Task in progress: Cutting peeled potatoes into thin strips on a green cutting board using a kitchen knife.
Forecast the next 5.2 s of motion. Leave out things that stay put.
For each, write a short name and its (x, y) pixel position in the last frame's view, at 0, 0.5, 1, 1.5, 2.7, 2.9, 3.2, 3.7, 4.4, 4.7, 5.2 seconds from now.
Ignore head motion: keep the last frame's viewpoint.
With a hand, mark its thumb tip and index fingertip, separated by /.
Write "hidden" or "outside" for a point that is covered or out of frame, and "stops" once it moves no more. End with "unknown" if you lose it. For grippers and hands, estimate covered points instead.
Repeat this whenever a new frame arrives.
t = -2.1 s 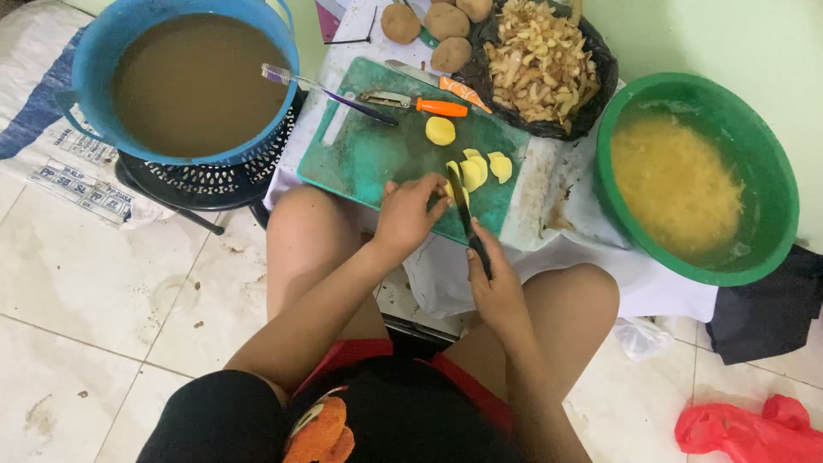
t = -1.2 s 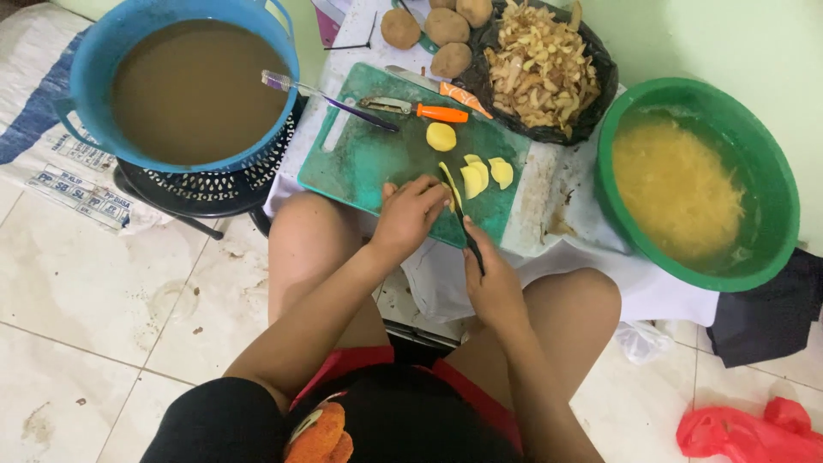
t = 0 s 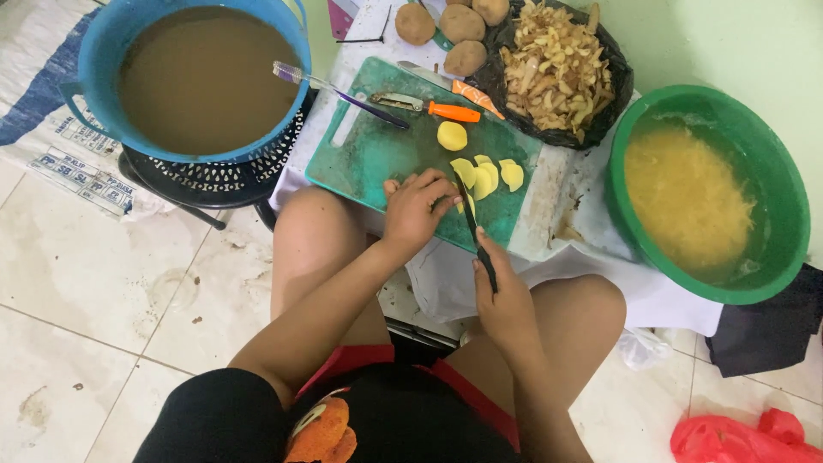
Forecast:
black-handled kitchen knife: (476, 235) (472, 233) (501, 246) (512, 230) (511, 238) (511, 240) (516, 250) (513, 257) (481, 242) (485, 240) (475, 230)
peeled potato half: (451, 135) (451, 135) (451, 135) (451, 135) (451, 135) (451, 135) (451, 135) (456, 132) (440, 191) (450, 190) (448, 199)
left hand: (459, 194)/(456, 197) (460, 194)/(458, 199) (461, 205)/(465, 190) (469, 205)/(464, 172) (493, 213)/(498, 166) (495, 205)/(496, 160) (488, 183)/(491, 148) (450, 149)/(458, 121) (452, 193)/(435, 182) (443, 198)/(443, 163) (450, 214)/(454, 190)
right hand: (481, 263)/(478, 231) (476, 260)/(475, 230) (504, 274)/(503, 242) (510, 257)/(515, 230) (511, 266)/(510, 242) (510, 268)/(510, 244) (517, 285)/(517, 259) (515, 291)/(525, 266) (491, 268)/(488, 253) (495, 266)/(494, 240) (483, 260)/(481, 228)

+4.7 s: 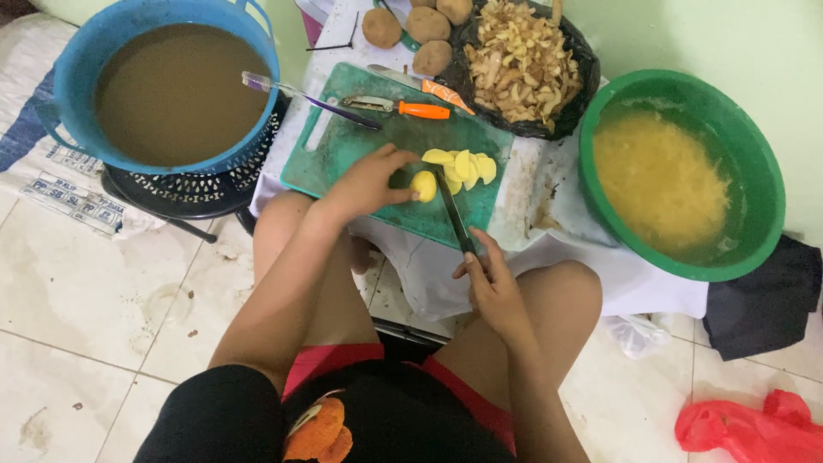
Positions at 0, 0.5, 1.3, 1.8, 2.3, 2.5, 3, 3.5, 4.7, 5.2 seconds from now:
black-handled kitchen knife: (462, 234) (450, 225) (445, 219) (449, 235) (448, 229) (440, 216) (453, 231) (450, 228) (451, 228) (444, 219)
left hand: (417, 194)/(417, 161) (426, 210)/(429, 187) (427, 206)/(417, 197) (427, 207)/(421, 194) (430, 207)/(415, 198) (429, 205)/(413, 199) (427, 204)/(424, 193) (425, 203)/(424, 189) (424, 199)/(421, 193) (428, 198)/(415, 197)
right hand: (473, 258)/(471, 233) (460, 253)/(457, 222) (457, 248)/(450, 216) (461, 268)/(457, 236) (457, 255)/(452, 226) (447, 241)/(444, 215) (461, 257)/(457, 230) (459, 252)/(455, 225) (460, 252)/(456, 224) (451, 242)/(448, 217)

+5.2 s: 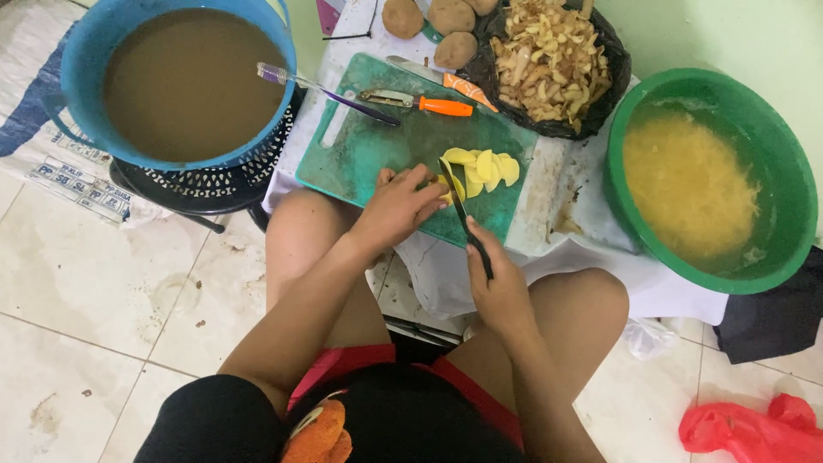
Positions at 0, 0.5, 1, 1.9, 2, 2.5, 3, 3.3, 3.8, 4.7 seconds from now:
black-handled kitchen knife: (465, 223) (472, 248) (474, 239) (471, 239) (472, 240) (458, 217) (473, 237) (470, 236) (455, 215) (465, 239)
right hand: (472, 247)/(469, 221) (480, 278)/(478, 250) (481, 260)/(476, 231) (480, 268)/(473, 236) (480, 266)/(474, 233) (464, 239)/(460, 212) (482, 261)/(478, 230) (479, 258)/(472, 228) (462, 240)/(460, 214) (473, 264)/(468, 231)

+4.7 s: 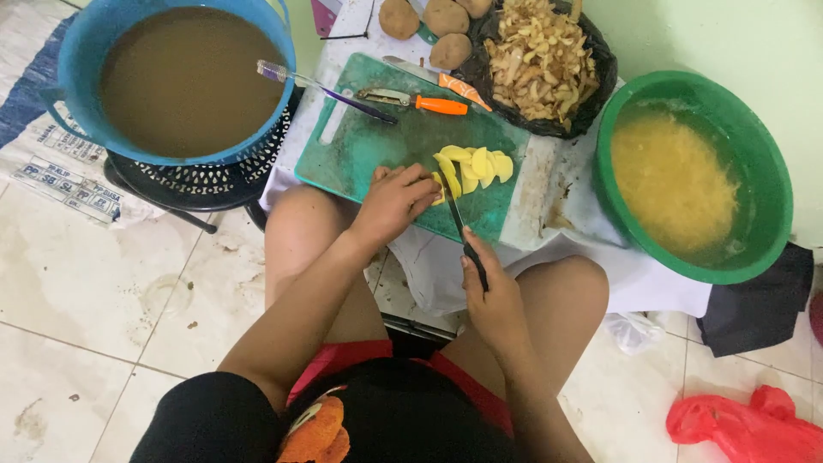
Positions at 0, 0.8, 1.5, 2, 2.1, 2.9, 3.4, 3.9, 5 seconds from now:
left hand: (442, 191)/(435, 192) (442, 190)/(431, 195) (437, 166)/(428, 194) (438, 189)/(433, 194) (443, 186)/(434, 195) (433, 195)/(418, 177) (429, 197)/(429, 188) stops
right hand: (470, 258)/(465, 227) (460, 259)/(458, 226) (463, 254)/(462, 224) (459, 255)/(457, 227) (473, 276)/(472, 249) (467, 259)/(464, 230) (464, 252)/(458, 222) (467, 257)/(461, 230) (461, 266)/(458, 240)

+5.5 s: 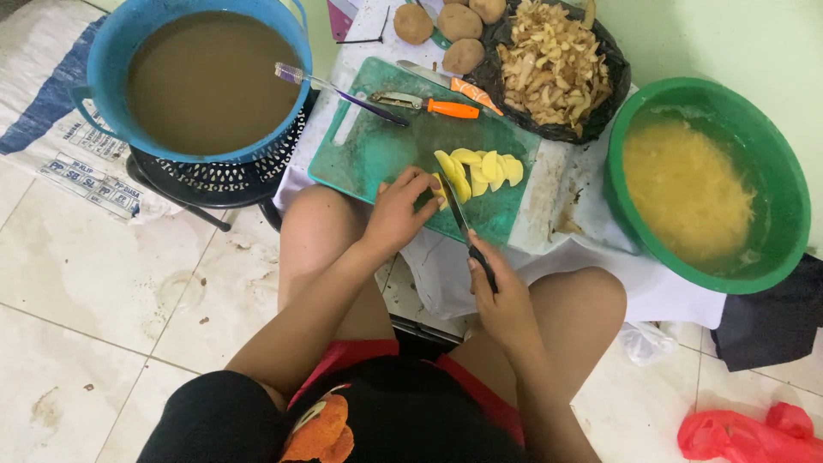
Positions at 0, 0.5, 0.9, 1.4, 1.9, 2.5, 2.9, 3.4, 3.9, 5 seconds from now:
black-handled kitchen knife: (465, 233) (466, 235) (465, 233) (463, 231) (451, 221) (457, 234) (457, 226) (474, 226) (510, 217) (497, 239)
left hand: (441, 198)/(438, 190) (431, 187)/(436, 177) (435, 193)/(439, 190) (436, 192)/(442, 197) (436, 186)/(436, 194) (435, 192)/(440, 195) (436, 186)/(439, 192) (436, 195)/(443, 188) (453, 168)/(456, 166) (474, 169)/(476, 165)
right hand: (475, 260)/(469, 231) (475, 262)/(468, 233) (474, 258)/(468, 230) (473, 257)/(467, 228) (458, 247)/(455, 221) (466, 260)/(463, 234) (463, 256)/(460, 229) (488, 240)/(485, 215) (525, 229)/(520, 208) (504, 262)/(501, 236)

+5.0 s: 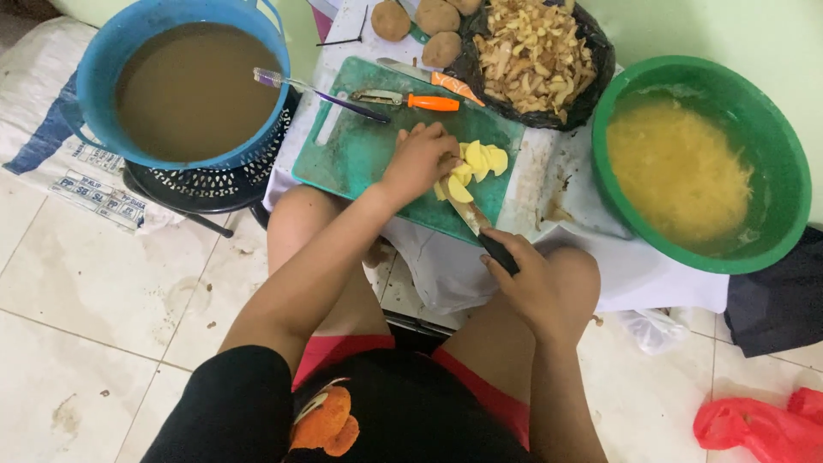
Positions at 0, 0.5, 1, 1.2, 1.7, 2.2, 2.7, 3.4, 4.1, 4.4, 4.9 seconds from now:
black-handled kitchen knife: (478, 230) (490, 230) (487, 230) (480, 240) (476, 199) (488, 189) (474, 224) (449, 222) (437, 208) (450, 234) (446, 226)
peeled potato half: hidden hidden hidden hidden (418, 155) (424, 172) (429, 188) (429, 196) hidden hidden hidden
pile of potato slices: (473, 167) (478, 163) (475, 163) (467, 165) (467, 155) stops
left hand: (456, 163)/(458, 158) (471, 193)/(470, 172) (469, 185)/(471, 175) (459, 140)/(462, 133) (412, 136)/(417, 142) (417, 154)/(414, 154) (427, 189)/(423, 185) (423, 196)/(424, 196) stops
right hand: (486, 253)/(483, 227) (502, 256)/(497, 229) (502, 263)/(496, 234) (487, 267)/(486, 244) (488, 217)/(486, 204) (505, 212)/(499, 197) (483, 240)/(479, 229) (461, 245)/(453, 217) (448, 235)/(442, 205) (459, 264)/(454, 235) (456, 253)/(447, 224)

